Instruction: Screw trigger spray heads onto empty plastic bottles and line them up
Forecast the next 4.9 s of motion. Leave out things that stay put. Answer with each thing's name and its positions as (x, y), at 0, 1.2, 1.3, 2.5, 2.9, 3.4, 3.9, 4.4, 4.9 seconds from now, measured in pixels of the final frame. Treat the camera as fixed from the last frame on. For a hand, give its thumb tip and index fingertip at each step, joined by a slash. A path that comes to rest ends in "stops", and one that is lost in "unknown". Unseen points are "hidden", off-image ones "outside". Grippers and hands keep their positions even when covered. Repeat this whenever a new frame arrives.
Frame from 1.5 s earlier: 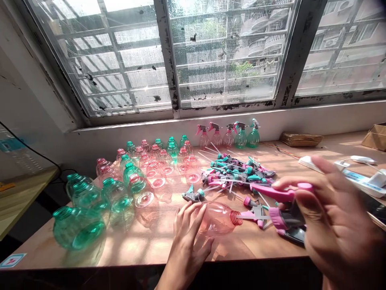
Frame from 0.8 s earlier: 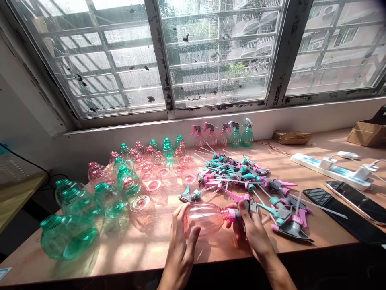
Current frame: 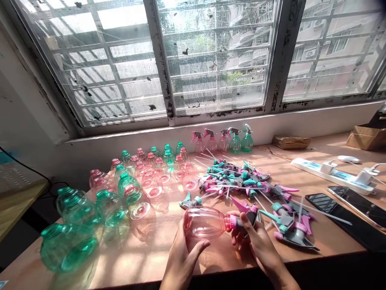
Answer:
pink and grey trigger spray head: (246, 217) (248, 219) (249, 219) (250, 221) (250, 221) (254, 221) (251, 223) stops
left hand: (203, 236)/(189, 209) (205, 246)/(185, 206) (203, 244)/(186, 207) (207, 246)/(185, 207) (204, 244)/(187, 208) (204, 245)/(189, 210) (205, 244)/(187, 210) (202, 241)/(187, 209) (198, 239)/(195, 220)
right hand: (239, 215)/(230, 223) (229, 223)/(232, 224) (229, 223)/(232, 223) (229, 229)/(230, 225) (232, 225)/(233, 223) (235, 224)/(234, 221) (233, 227)/(233, 224) stops

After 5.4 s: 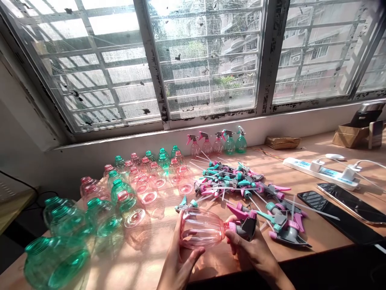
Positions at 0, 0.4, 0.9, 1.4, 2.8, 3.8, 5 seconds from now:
left hand: (198, 244)/(182, 214) (200, 245)/(192, 218) (199, 246)/(181, 214) (199, 247)/(183, 216) (199, 251)/(184, 216) (200, 255)/(189, 222) (202, 252)/(183, 216)
right hand: (226, 230)/(226, 226) (224, 232)/(222, 231) (223, 232)/(223, 233) (225, 231)/(225, 229) (233, 225)/(233, 224) (233, 231)/(232, 227) (230, 229)/(230, 226)

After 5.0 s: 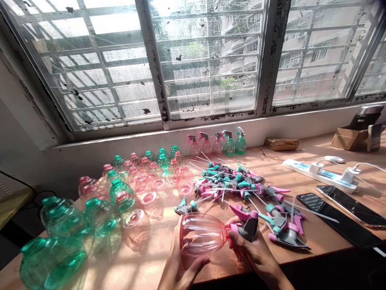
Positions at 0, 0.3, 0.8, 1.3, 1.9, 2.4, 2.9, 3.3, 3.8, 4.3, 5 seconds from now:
left hand: (201, 254)/(183, 217) (197, 249)/(177, 216) (201, 254)/(184, 216) (202, 251)/(179, 215) (199, 250)/(181, 214) (198, 254)/(185, 217) (198, 254)/(182, 216) (198, 251)/(182, 217) (199, 255)/(184, 219) (198, 255)/(181, 218) (194, 246)/(182, 216)

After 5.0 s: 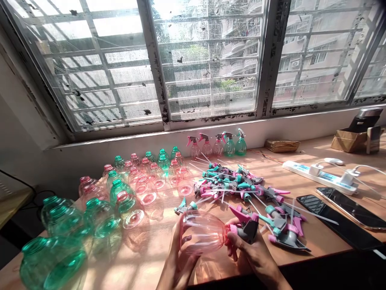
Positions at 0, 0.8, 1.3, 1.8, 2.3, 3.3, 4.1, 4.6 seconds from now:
left hand: (193, 247)/(182, 217) (201, 257)/(182, 217) (195, 247)/(183, 217) (192, 250)/(184, 220) (192, 252)/(175, 217) (196, 253)/(184, 221) (202, 257)/(182, 217) (191, 253)/(179, 220)

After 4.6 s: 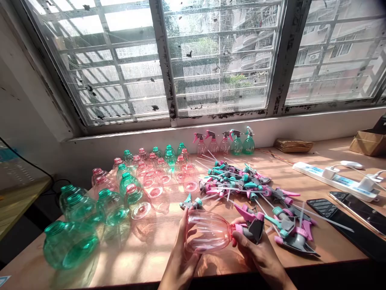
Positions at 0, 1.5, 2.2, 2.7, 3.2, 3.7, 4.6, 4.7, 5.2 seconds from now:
left hand: (195, 246)/(184, 214) (204, 260)/(188, 213) (200, 246)/(188, 213) (202, 248)/(185, 214) (202, 252)/(185, 215) (202, 254)/(187, 215) (203, 248)/(188, 212) (202, 246)/(187, 212) (203, 249)/(188, 215)
right hand: (233, 229)/(234, 227) (236, 230)/(236, 225) (237, 230)/(236, 224) (234, 231)/(232, 230) (233, 232)/(231, 229) (232, 234)/(231, 235) (232, 234)/(231, 230) stops

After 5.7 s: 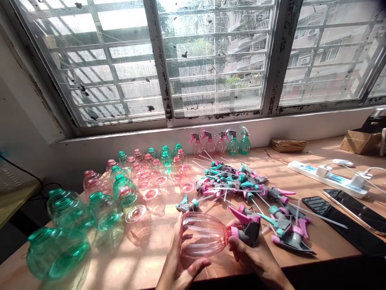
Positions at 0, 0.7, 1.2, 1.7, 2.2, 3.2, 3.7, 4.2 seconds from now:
left hand: (203, 256)/(184, 215) (201, 255)/(183, 216) (198, 255)/(183, 218) (200, 254)/(183, 216) (201, 255)/(183, 216) (198, 249)/(182, 215) (198, 249)/(184, 216) (200, 253)/(184, 215)

